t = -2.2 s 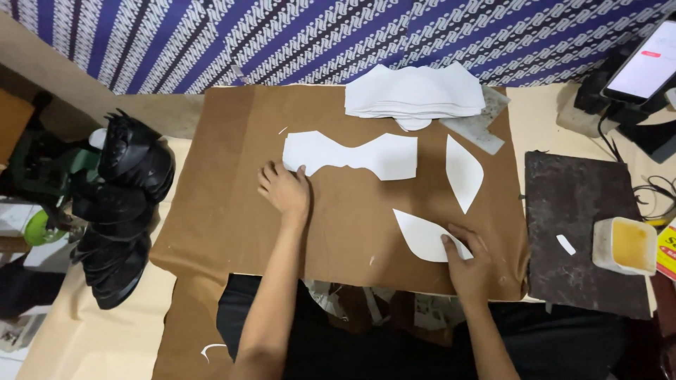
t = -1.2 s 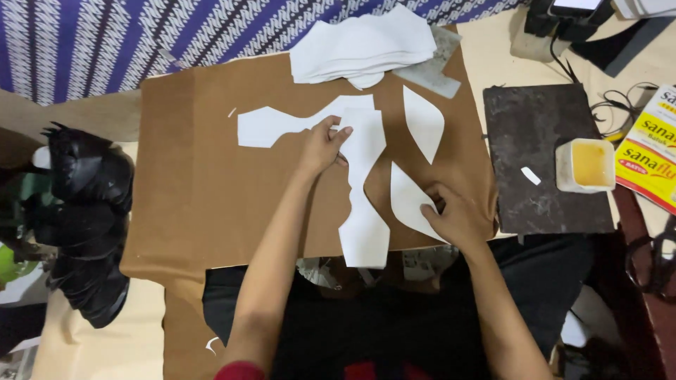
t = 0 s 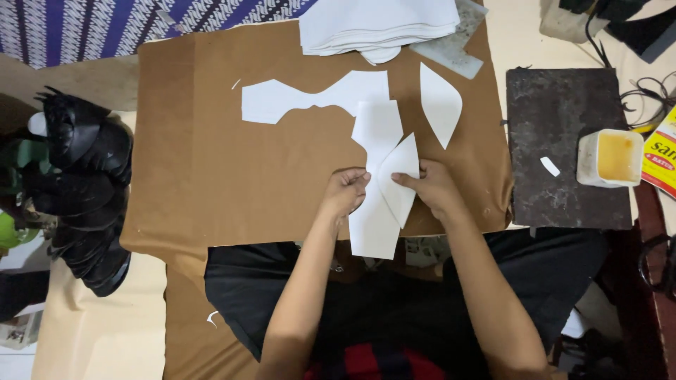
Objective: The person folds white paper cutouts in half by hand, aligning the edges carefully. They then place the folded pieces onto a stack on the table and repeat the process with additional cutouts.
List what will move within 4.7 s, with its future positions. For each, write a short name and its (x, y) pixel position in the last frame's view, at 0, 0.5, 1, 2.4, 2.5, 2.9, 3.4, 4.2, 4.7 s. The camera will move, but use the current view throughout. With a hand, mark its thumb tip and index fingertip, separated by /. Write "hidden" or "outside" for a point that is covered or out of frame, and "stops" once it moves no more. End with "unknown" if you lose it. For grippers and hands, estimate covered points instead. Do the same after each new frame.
white bow-shaped paper cutout: (376, 177) (377, 179) (377, 178) (378, 178) (378, 177) (380, 185) (380, 200) stops
white leaf-shaped paper cutout: (399, 179) (397, 180) (398, 179) (398, 178) (398, 177) (401, 198) (399, 214) (393, 218) (395, 222)
left hand: (369, 178)/(372, 175) (369, 179)/(374, 176) (370, 178)/(374, 178) (379, 182)/(374, 178) (380, 182)/(375, 177) (393, 193)/(389, 181) (388, 208)/(382, 201) (387, 204)/(372, 196) (377, 207)/(375, 199)
right hand: (387, 172)/(397, 167) (385, 175)/(394, 169) (385, 175)/(393, 169) (383, 175)/(393, 167) (382, 175)/(391, 165) (397, 184)/(401, 177) (393, 203)/(397, 194) (386, 202)/(401, 205) (390, 205)/(403, 205)

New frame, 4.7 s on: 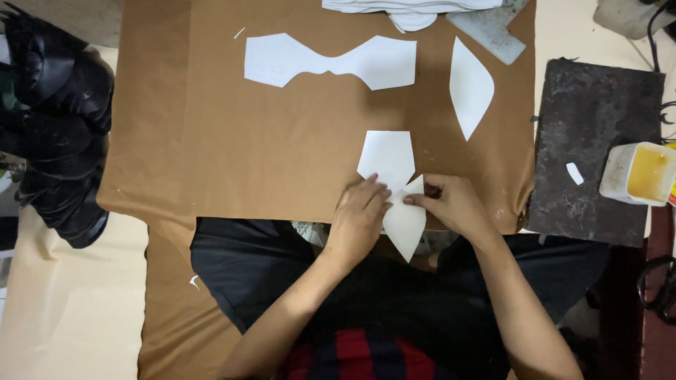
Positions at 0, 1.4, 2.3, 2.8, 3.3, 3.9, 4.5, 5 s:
white bow-shaped paper cutout: (389, 190) (384, 190) (383, 188) (385, 187) (392, 179) (393, 170) (393, 158) (394, 161)
white leaf-shaped paper cutout: (406, 217) (405, 217) (407, 213) (407, 211) (413, 194) (412, 184) (408, 169) (408, 169)
left hand: (389, 200)/(388, 191) (394, 209)/(399, 190) (405, 207)/(402, 179) (396, 193)/(404, 172) (398, 164)/(410, 146) (384, 178)/(401, 162) (385, 186)/(389, 160) (382, 187)/(394, 175)
right hand: (403, 198)/(416, 200) (404, 187)/(416, 185) (412, 168)/(421, 177) (416, 178)/(423, 178) (423, 156)/(429, 156) (410, 161)/(425, 157) (408, 161)/(423, 150) (411, 176)/(427, 168)

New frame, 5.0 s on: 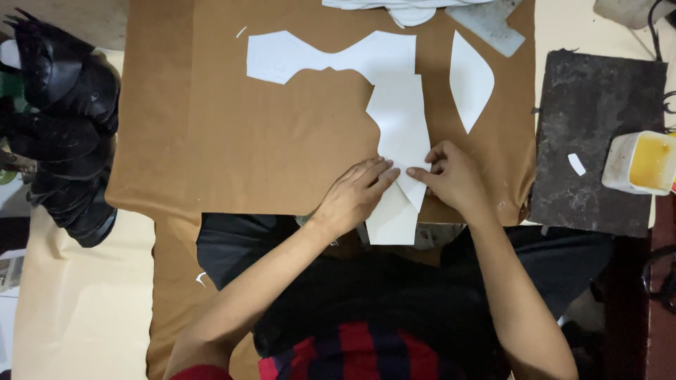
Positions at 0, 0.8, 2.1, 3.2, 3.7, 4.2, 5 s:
left hand: (385, 182)/(397, 170) (398, 205)/(405, 188) (394, 217)/(412, 202) (411, 190)/(392, 153) (404, 196)/(400, 176) (407, 186)/(399, 148) (415, 146)/(420, 116)
right hand: (413, 171)/(430, 163) (415, 180)/(427, 169) (418, 209)/(434, 201) (418, 212)/(428, 187) (422, 213)/(421, 187) (422, 218)/(419, 193) (419, 216)/(418, 195)

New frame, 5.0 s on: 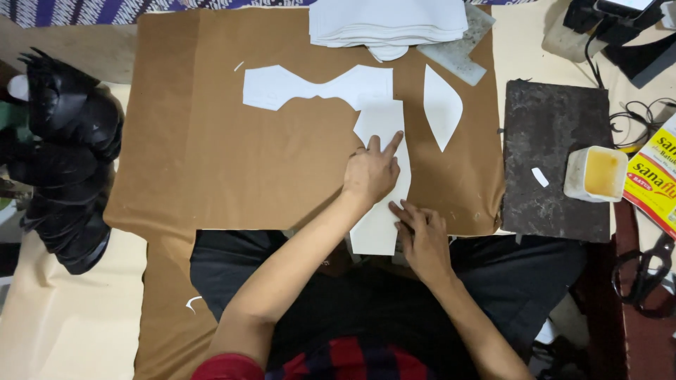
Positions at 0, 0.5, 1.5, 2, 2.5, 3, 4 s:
white bow-shaped paper cutout: (381, 176) (379, 177) (384, 198) (378, 208) (375, 213) (375, 206) (389, 208)
white leaf-shaped paper cutout: (396, 178) (395, 179) (400, 207) (392, 219) (388, 223) (386, 217) (402, 219)
left hand: (394, 161)/(398, 134) (390, 155)/(384, 131) (381, 214)/(373, 203) (373, 216)/(363, 213) (373, 234)/(367, 225) (365, 221)/(357, 211) (384, 201)/(361, 214)
right hand: (399, 223)/(397, 203) (394, 212)/(395, 196) (384, 190)/(388, 181) (378, 206)/(382, 193) (377, 212)/(385, 210) (391, 209)/(417, 224) (411, 179)/(402, 179)

